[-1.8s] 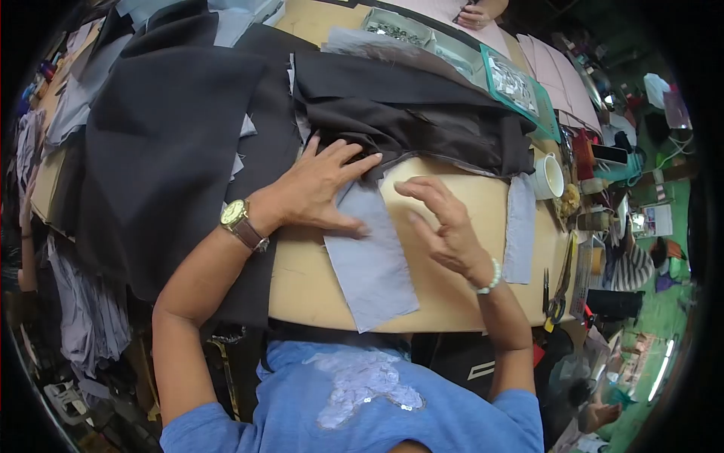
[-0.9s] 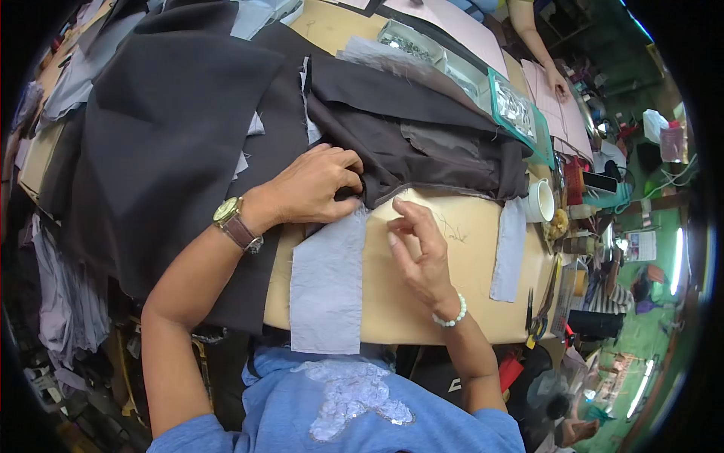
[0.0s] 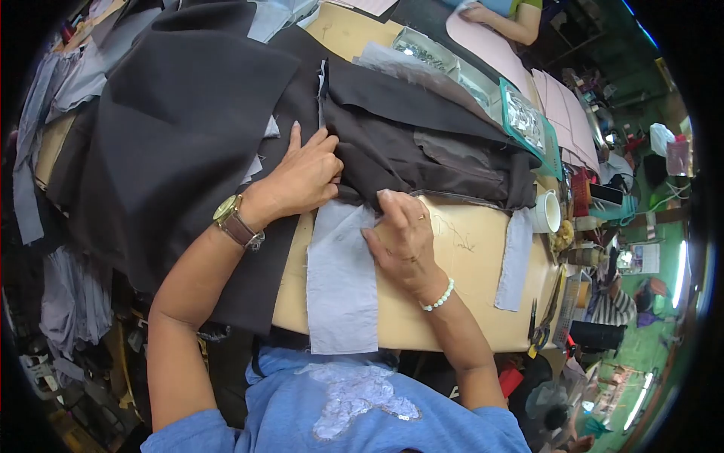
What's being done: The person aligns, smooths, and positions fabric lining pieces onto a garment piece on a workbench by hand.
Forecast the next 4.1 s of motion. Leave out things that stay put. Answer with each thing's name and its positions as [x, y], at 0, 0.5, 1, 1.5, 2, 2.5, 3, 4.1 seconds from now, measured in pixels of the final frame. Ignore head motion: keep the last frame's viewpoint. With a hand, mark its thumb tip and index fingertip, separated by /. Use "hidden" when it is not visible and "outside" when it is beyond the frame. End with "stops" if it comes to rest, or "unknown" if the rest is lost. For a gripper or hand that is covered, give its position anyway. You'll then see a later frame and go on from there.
left hand: [326, 188]/[321, 183] [338, 163]/[346, 149] [366, 201]/[358, 187] [357, 232]/[375, 175] [356, 234]/[376, 170] [342, 255]/[375, 168] [340, 257]/[375, 169] [334, 257]/[370, 168]
right hand: [370, 230]/[382, 188] [369, 226]/[356, 201] [365, 231]/[403, 156] [393, 215]/[370, 194] [385, 217]/[372, 195] [385, 216]/[371, 197] [380, 293]/[359, 278] [555, 241]/[550, 230]

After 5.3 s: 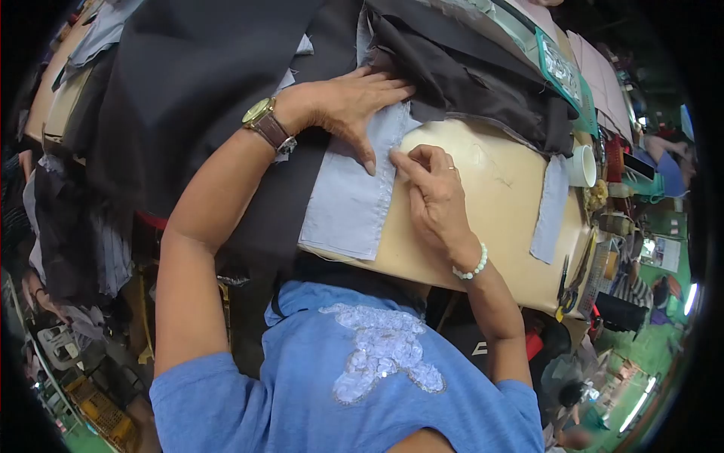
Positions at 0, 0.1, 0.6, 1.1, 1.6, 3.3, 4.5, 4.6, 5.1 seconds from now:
dark fabric piece with light grey lining: [466, 77] [466, 77] [466, 77] [466, 77] [483, 81] [609, 54] [388, 87] [384, 78] [389, 75]
left hand: [364, 168]/[411, 86] [365, 167]/[412, 85] [365, 170]/[408, 85] [416, 143]/[427, 94] [522, 131]/[510, 100] unknown
right hand: [414, 186]/[395, 156] [408, 201]/[389, 174] [395, 249]/[382, 224] [564, 183]/[580, 163] [558, 215]/[587, 207] [590, 203]/[606, 211] [525, 170]/[550, 150] [536, 163]/[563, 143] [565, 149]/[583, 141]

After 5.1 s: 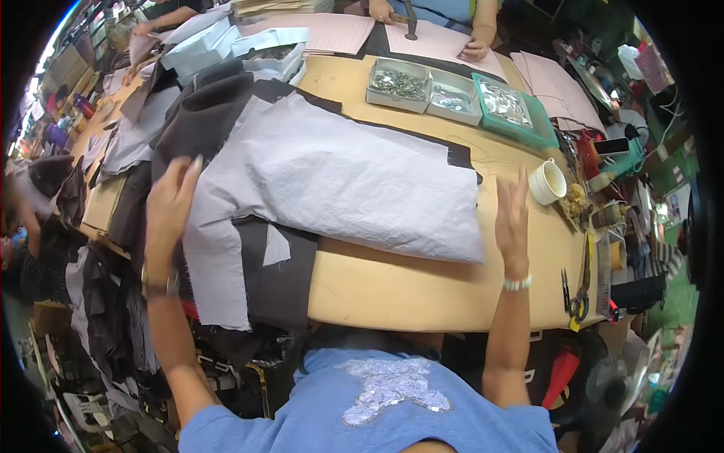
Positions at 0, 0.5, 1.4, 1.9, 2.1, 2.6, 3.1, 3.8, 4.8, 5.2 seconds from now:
dark fabric piece with light grey lining: [345, 181] [339, 176] [409, 222] [469, 181] [445, 153] [459, 63] [427, 140] [422, 133] [424, 135] [413, 136]
left hand: [197, 163]/[189, 160] [193, 189]/[185, 150] [172, 144]/[194, 105] [172, 131]/[209, 65] [264, 30]/[282, 11] [233, 93]/[249, 59] [432, 189]/[449, 150] [493, 171]/[486, 168] [487, 190]/[477, 187] [492, 206]/[484, 187]
right hand: [500, 182]/[522, 165] [487, 207]/[505, 172] [578, 267]/[597, 231] [648, 226]/[655, 206] [603, 153]/[610, 136] [579, 140]/[590, 124] [524, 248]/[544, 220] [528, 259]/[549, 240] [564, 176]/[571, 169] [563, 218]/[553, 203]

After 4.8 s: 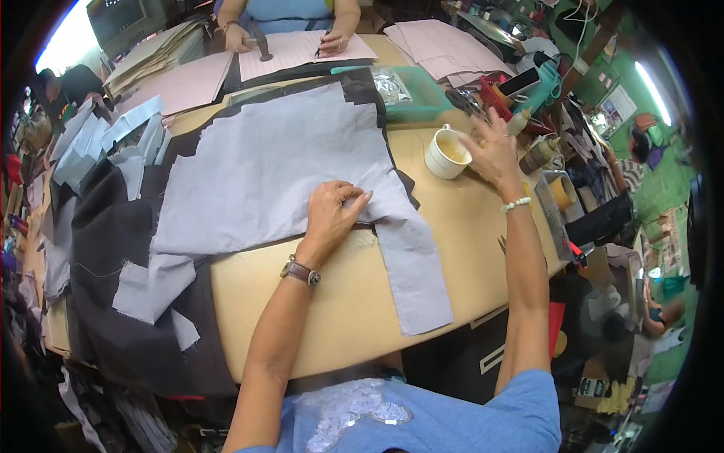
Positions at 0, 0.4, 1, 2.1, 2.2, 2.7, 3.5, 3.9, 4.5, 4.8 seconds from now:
dark fabric piece with light grey lining: [283, 164] [271, 171] [273, 172] [279, 176] [280, 178] [280, 180] [254, 192] [259, 179] [259, 164] [258, 169]
left hand: [366, 196]/[358, 195] [378, 210]/[363, 193] [375, 202]/[361, 187] [373, 202]/[361, 189] [373, 202]/[361, 189] [373, 201]/[361, 189] [256, 168]/[228, 144] [178, 235]/[153, 215] [178, 220]/[167, 207] [202, 294]/[185, 287]
right hand: [460, 140]/[469, 127] [474, 187]/[456, 175] [402, 233]/[380, 222] [417, 301]/[401, 287] [419, 312]/[405, 297] [436, 324]/[419, 307] [441, 255]/[449, 222] [367, 154]/[395, 117] [381, 91]/[406, 55] [259, 207]/[252, 151]

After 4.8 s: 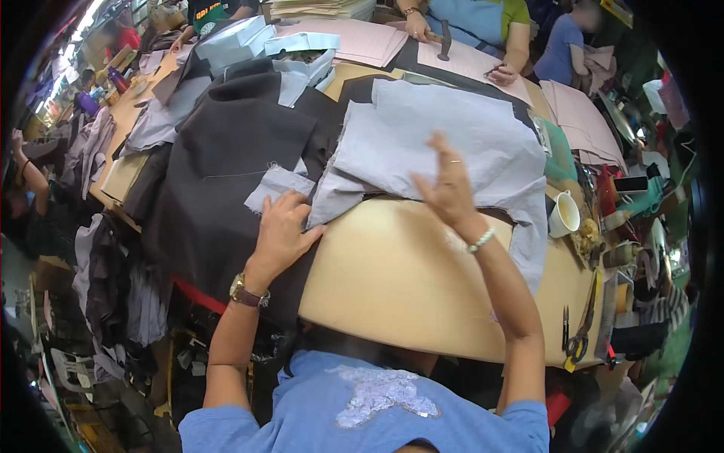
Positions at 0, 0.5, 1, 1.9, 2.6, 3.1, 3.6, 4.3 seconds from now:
dark fabric piece with light grey lining: [436, 145] [441, 139] [433, 143] [451, 144] [441, 146] [445, 144] [444, 137] [444, 137]
left hand: [321, 220]/[308, 205] [351, 255]/[355, 239] [347, 208]/[348, 194] [405, 164]/[407, 131] [361, 187]/[374, 171] [367, 211]/[362, 163] [360, 233]/[368, 165] [358, 232]/[373, 172]
right hand: [417, 175]/[438, 128] [366, 143]/[389, 112] [375, 213]/[412, 171] [390, 264]/[432, 224] [380, 288]/[384, 244] [366, 293]/[375, 249] [554, 218]/[574, 217] [568, 234]/[560, 220]

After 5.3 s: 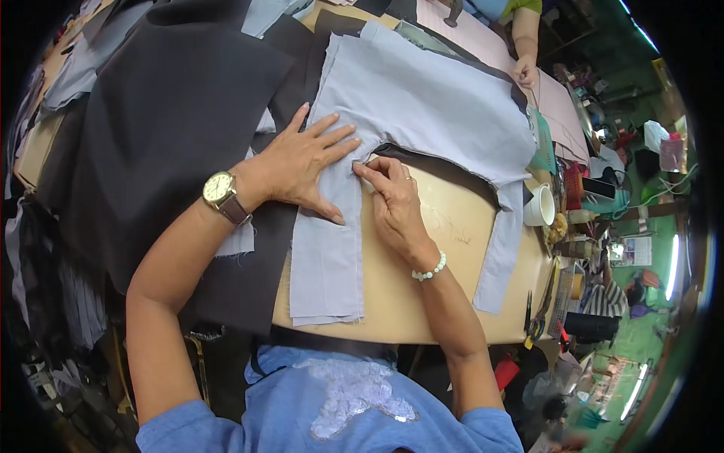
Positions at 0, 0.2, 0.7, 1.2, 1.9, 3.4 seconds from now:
right hand: [374, 186]/[357, 168] [371, 193]/[356, 176] [373, 253]/[354, 234] [369, 330]/[356, 305] [367, 334]/[359, 314] [557, 258]/[571, 252]

